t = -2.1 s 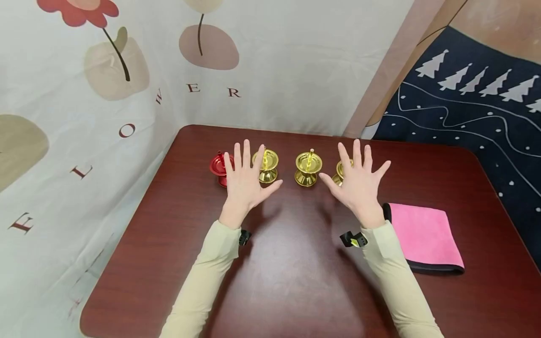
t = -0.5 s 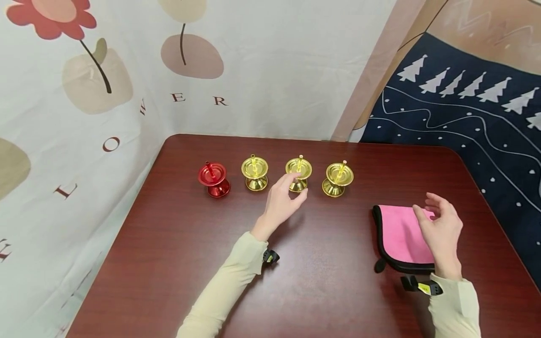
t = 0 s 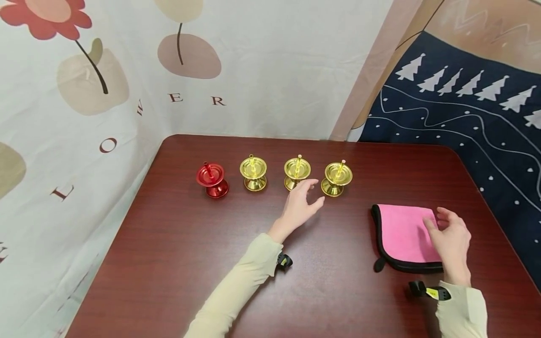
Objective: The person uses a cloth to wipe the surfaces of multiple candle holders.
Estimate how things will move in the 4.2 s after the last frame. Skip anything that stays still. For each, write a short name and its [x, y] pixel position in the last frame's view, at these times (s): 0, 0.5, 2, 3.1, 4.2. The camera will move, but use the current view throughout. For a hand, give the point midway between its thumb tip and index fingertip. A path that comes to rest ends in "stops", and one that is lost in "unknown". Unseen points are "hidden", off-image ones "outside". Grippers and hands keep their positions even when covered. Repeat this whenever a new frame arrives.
gold candle holder: [336, 178] [336, 178] [338, 178] [339, 182] [324, 183]
pink cloth with black trim: [408, 237] [408, 237] [410, 238] [410, 236] [382, 208]
left hand: [313, 190] [320, 189] [328, 185] [329, 189] [314, 191]
right hand: [428, 215] [427, 217] [422, 221] [420, 210] [401, 179]

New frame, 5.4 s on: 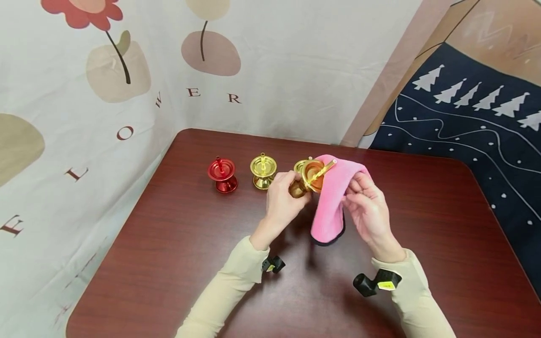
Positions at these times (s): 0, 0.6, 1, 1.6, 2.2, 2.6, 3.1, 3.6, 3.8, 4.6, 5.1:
pink cloth with black trim: [335, 195] [338, 196] [334, 194] [336, 185] [331, 189] [330, 193] [336, 187] [350, 185] [344, 190] [351, 188] [333, 191]
left hand: [299, 188] [307, 187] [305, 186] [299, 185] [297, 180] [301, 182] [301, 183] [297, 183] [298, 181] [299, 177] [300, 175]
right hand: [340, 181] [331, 178] [330, 176] [343, 169] [336, 174] [329, 177] [340, 174] [359, 168] [346, 174] [329, 184] [327, 183]

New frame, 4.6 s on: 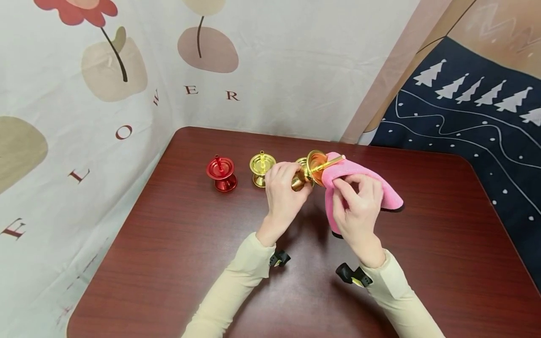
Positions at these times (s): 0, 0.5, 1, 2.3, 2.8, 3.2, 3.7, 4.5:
gold candle holder: [311, 171] [311, 169] [305, 169] [319, 177] [318, 176] [316, 176] [324, 189] [320, 176]
pink cloth with black trim: [351, 186] [332, 189] [327, 183] [351, 175] [339, 209] [338, 202] [348, 180] [344, 196]
left hand: [299, 175] [299, 173] [297, 172] [306, 180] [301, 180] [301, 180] [314, 196] [308, 186]
right hand: [329, 182] [327, 182] [321, 186] [341, 176] [338, 187] [337, 189] [350, 178] [347, 179]

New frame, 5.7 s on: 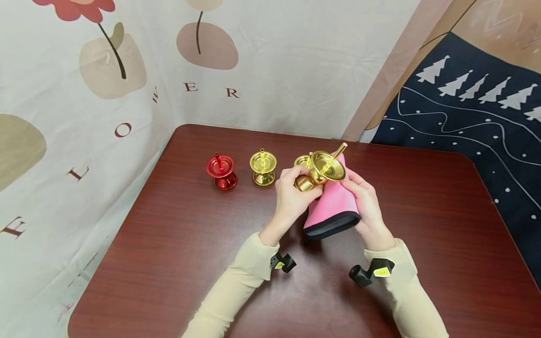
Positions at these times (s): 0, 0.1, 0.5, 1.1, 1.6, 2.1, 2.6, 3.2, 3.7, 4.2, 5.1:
gold candle holder: [320, 172] [318, 170] [319, 170] [333, 172] [337, 168] [341, 169] [336, 161] [333, 160] [331, 159] [333, 157] [342, 173]
pink cloth with black trim: [333, 203] [329, 209] [326, 212] [338, 210] [336, 209] [336, 202] [334, 211] [339, 191] [341, 187] [331, 203] [337, 200]
right hand: [332, 172] [329, 176] [329, 182] [338, 180] [341, 175] [340, 174] [336, 179] [336, 177] [331, 181] [339, 182] [341, 172]

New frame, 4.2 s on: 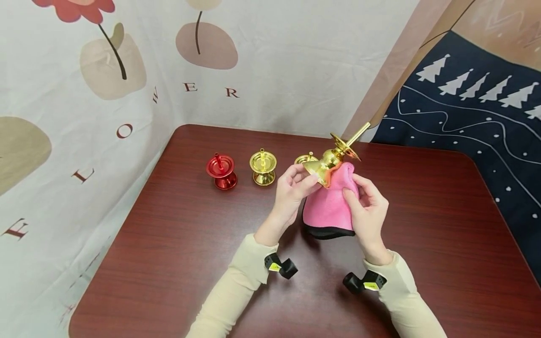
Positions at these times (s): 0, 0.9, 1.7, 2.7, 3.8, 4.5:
gold candle holder: [332, 158] [342, 174] [330, 157] [325, 155] [327, 158] [323, 165]
pink cloth with black trim: [330, 203] [337, 200] [341, 194] [335, 203] [333, 200] [338, 198]

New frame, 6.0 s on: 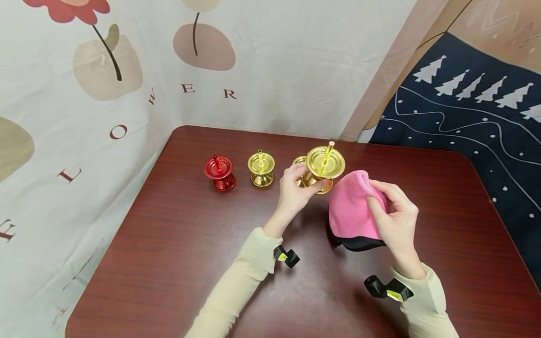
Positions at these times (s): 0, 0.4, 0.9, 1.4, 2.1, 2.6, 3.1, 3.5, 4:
gold candle holder: [322, 169] [327, 167] [341, 165] [350, 166] [351, 170] [347, 173] stops
pink cloth with black trim: [355, 210] [369, 218] [377, 223] [382, 228] stops
left hand: [315, 176] [321, 174] [333, 173] [341, 173] [341, 179] [337, 180] stops
right hand: [363, 189] [378, 197] [389, 202] [393, 208] stops

